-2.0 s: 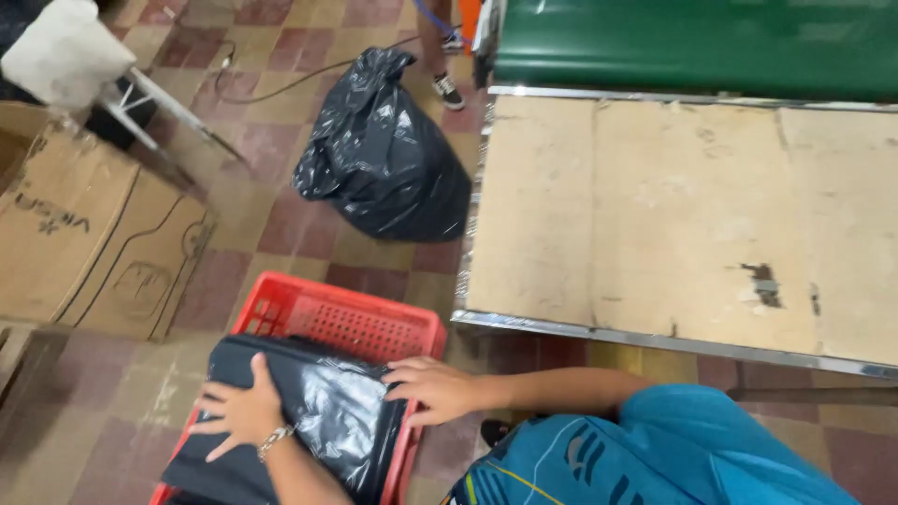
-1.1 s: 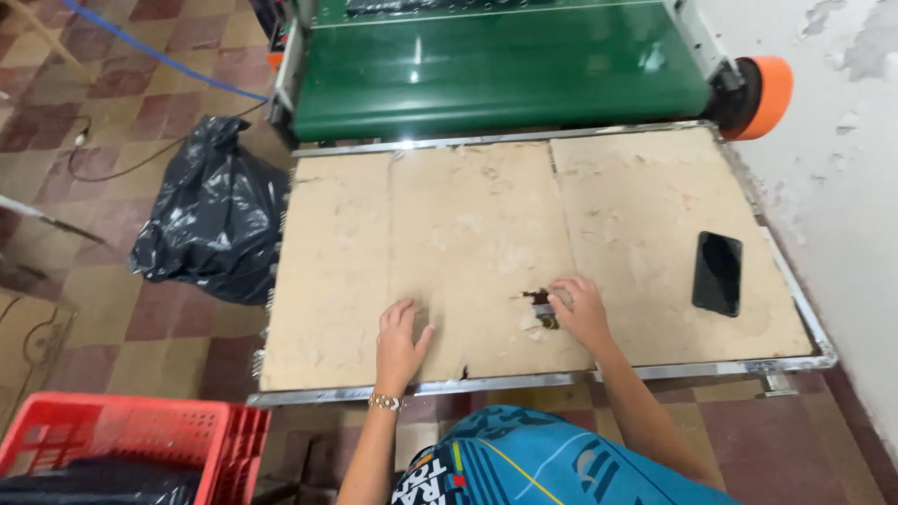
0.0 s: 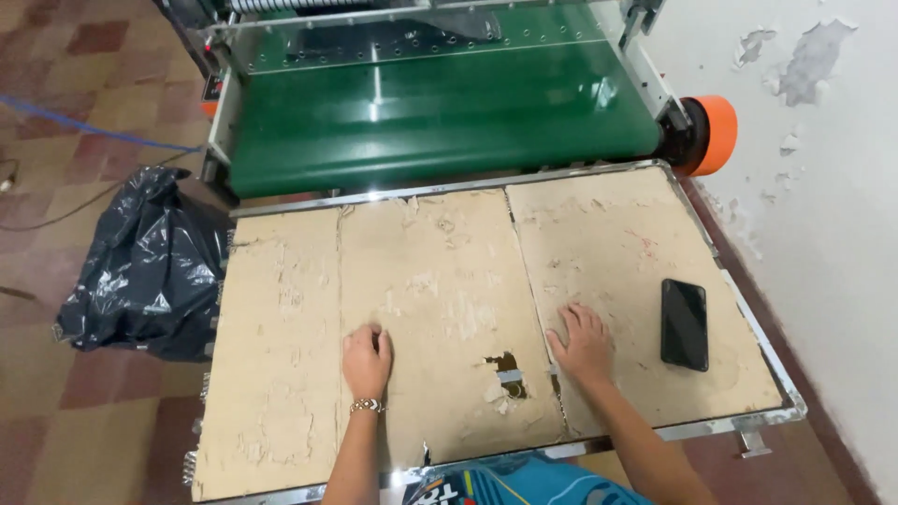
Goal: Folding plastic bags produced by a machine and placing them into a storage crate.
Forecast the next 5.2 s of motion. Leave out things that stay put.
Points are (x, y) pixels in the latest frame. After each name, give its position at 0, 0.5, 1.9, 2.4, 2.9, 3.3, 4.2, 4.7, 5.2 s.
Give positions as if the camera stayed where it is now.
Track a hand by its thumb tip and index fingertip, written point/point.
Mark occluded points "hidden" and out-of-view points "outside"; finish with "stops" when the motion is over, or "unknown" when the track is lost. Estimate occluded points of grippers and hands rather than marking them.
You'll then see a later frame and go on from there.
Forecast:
black plastic bag bundle: (393, 31) (393, 31) (393, 31) (393, 31) (402, 139) (433, 318) (423, 416) outside outside
left hand: (384, 333)/(380, 334) (382, 333)/(378, 337) (401, 200)/(405, 210) (373, 180)/(393, 180) (369, 214)/(371, 230) (386, 389)/(359, 395) (275, 451)/(263, 452) outside outside
right hand: (550, 333)/(563, 313) (547, 332)/(561, 312) (548, 337)/(562, 313) (545, 334)/(559, 310) (549, 308)/(550, 301) (593, 276)/(565, 272) (596, 400)/(601, 395) outside (788, 421)/(772, 408)

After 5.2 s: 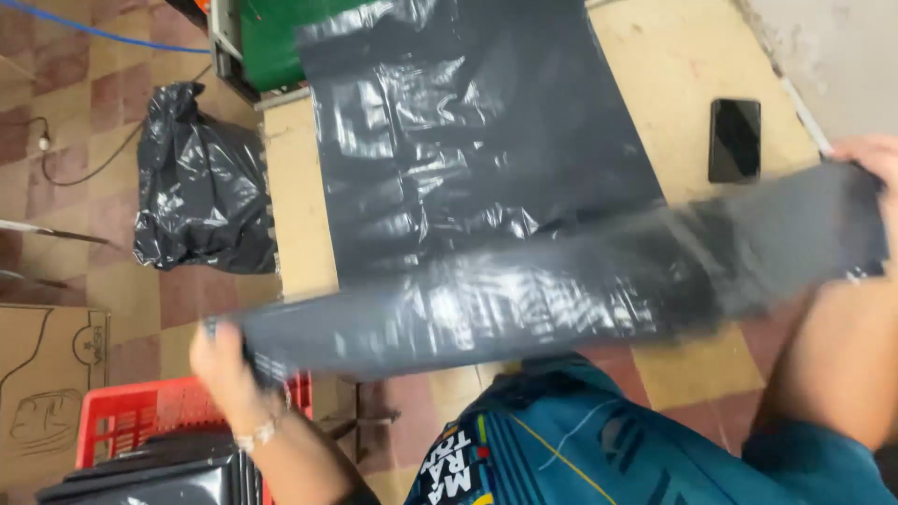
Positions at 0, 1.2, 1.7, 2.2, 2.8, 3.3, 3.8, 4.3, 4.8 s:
black plastic bag bundle: (491, 210) (471, 108) (460, 86) (468, 55) (459, 82) (444, 50) (471, 153) (478, 94) (461, 39)
left hand: (233, 322)/(228, 348) (339, 296)/(340, 313) (458, 270)/(435, 237) (396, 152)/(367, 133) (456, 115)/(439, 88) (378, 131)/(367, 126) (300, 159)/(293, 145) (348, 125)/(339, 117) (338, 221)/(335, 214)
right hand: (838, 170)/(821, 162) (670, 210)/(679, 226) (526, 247)/(529, 205) (535, 122)/(551, 89) (560, 27)/(575, 16) (597, 43)/(592, 59) (630, 79)/(602, 78) (569, 58)/(565, 55) (629, 134)/(628, 133)

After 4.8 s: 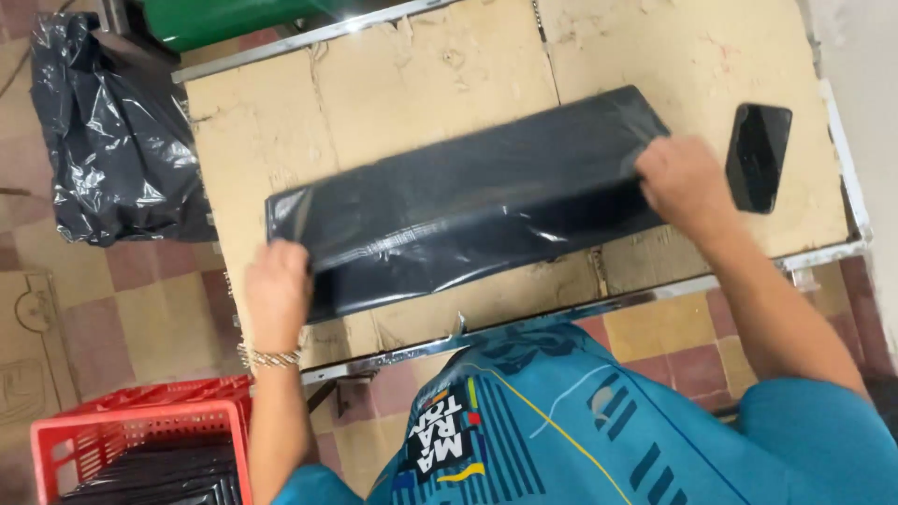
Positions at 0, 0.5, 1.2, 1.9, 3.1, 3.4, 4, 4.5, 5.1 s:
black plastic bag bundle: (470, 203) (466, 201) (475, 220) (468, 221) (495, 256) (551, 230) (554, 224) (550, 227) (571, 235)
left hand: (300, 264)/(297, 260) (345, 307)/(346, 282) (435, 291)/(425, 262) (449, 222)/(421, 184) (467, 324)/(455, 318) (447, 221)/(462, 246) (466, 229)/(459, 234) (518, 191)/(498, 189) (569, 215)/(559, 189)
right hand: (650, 166)/(650, 169) (617, 216)/(595, 194) (483, 287)/(487, 234) (458, 217)/(469, 167) (443, 353)/(446, 329) (565, 298)/(540, 302) (572, 301)/(576, 295) (606, 268)/(602, 260) (610, 269)/(618, 254)

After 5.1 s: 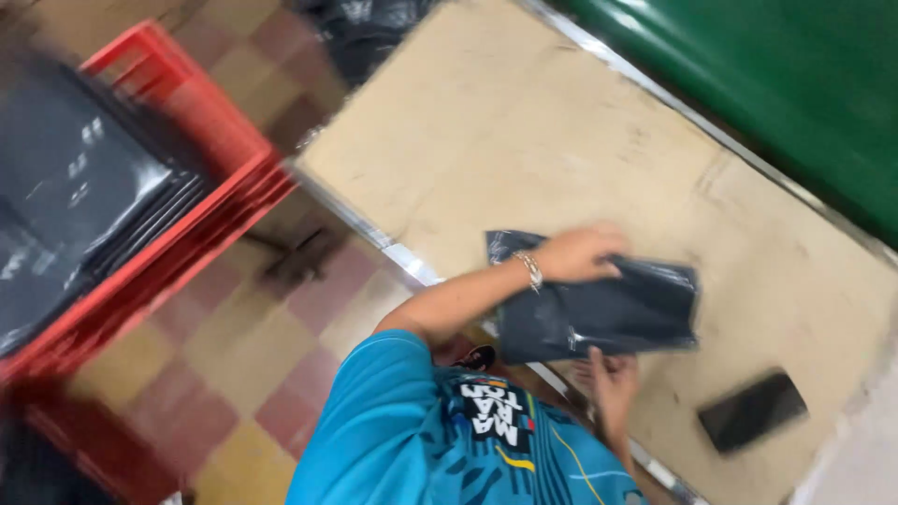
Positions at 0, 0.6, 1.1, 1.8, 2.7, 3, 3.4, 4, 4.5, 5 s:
black plastic bag bundle: (592, 302) (259, 127) (114, 166) (125, 165) stops
left hand: (619, 270)/(631, 251) (60, 169)/(49, 168) outside (54, 70)/(7, 68) (64, 89)/(27, 85) (219, 155)/(172, 133) (465, 204)/(458, 185) (496, 199)/(496, 192) stops
right hand: (592, 345)/(605, 347) (281, 223)/(287, 200) (138, 156)/(144, 139) (100, 207)/(74, 158) (197, 216)/(183, 194) (382, 226)/(382, 215) (590, 282)/(604, 269) (613, 299)/(636, 288) stops

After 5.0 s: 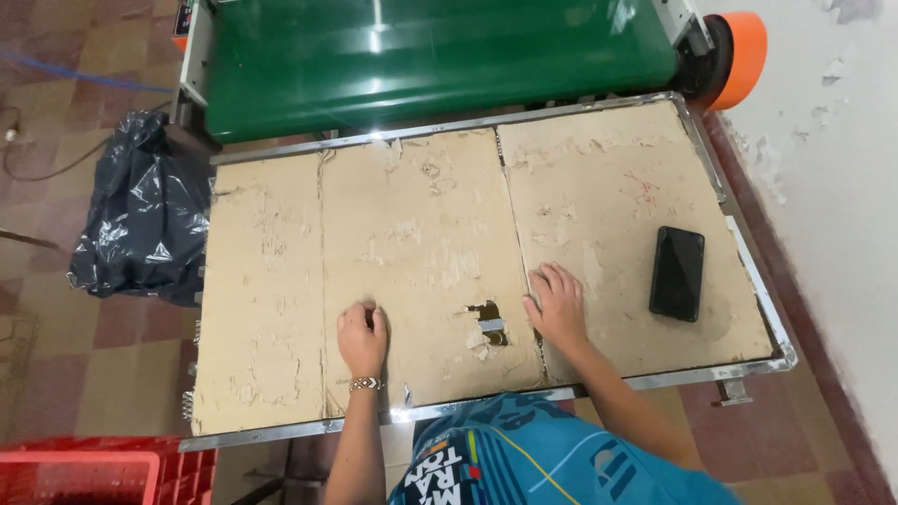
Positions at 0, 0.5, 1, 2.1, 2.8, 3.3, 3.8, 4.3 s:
black plastic bag bundle: hidden hidden hidden (376, 57) (351, 293) (384, 241) (425, 193) (420, 206)
left hand: (377, 310)/(374, 309) (377, 308)/(373, 308) (407, 215)/(403, 217) (322, 159)/(338, 163) outside (186, 149)/(159, 172) (279, 332)/(261, 349) (268, 319)/(247, 325)
right hand: (526, 297)/(532, 275) (525, 296)/(530, 273) (523, 300)/(530, 276) (533, 282)/(536, 266) (579, 299)/(553, 297) (608, 270)/(595, 250) (576, 258)/(578, 255) (579, 277)/(592, 277)

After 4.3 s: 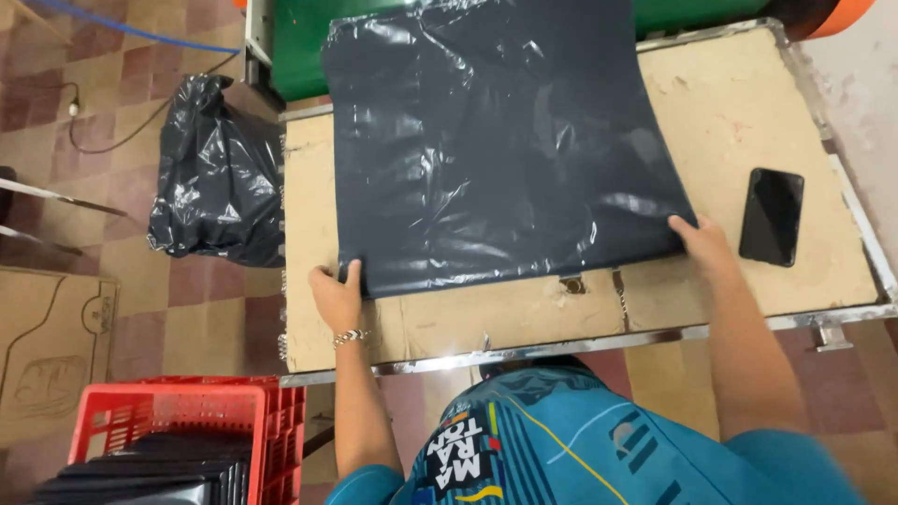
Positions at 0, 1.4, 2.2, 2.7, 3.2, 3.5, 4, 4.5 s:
black plastic bag bundle: (498, 147) (505, 188) (510, 175) (516, 181) (513, 215) (512, 211) (511, 217) (515, 225)
left hand: (352, 264)/(332, 270) (481, 254)/(480, 227) (463, 143)/(454, 121) (436, 150)/(424, 127) (328, 198)/(324, 161) (424, 154)/(414, 127) (363, 146)/(356, 138) (347, 266)/(352, 259)
right hand: (664, 218)/(675, 218) (508, 280)/(506, 245) (607, 51)/(644, 35) (639, 75)/(645, 67) (671, 118)/(651, 124) (572, 128)/(570, 104) (628, 98)/(632, 95) (683, 231)/(683, 234)

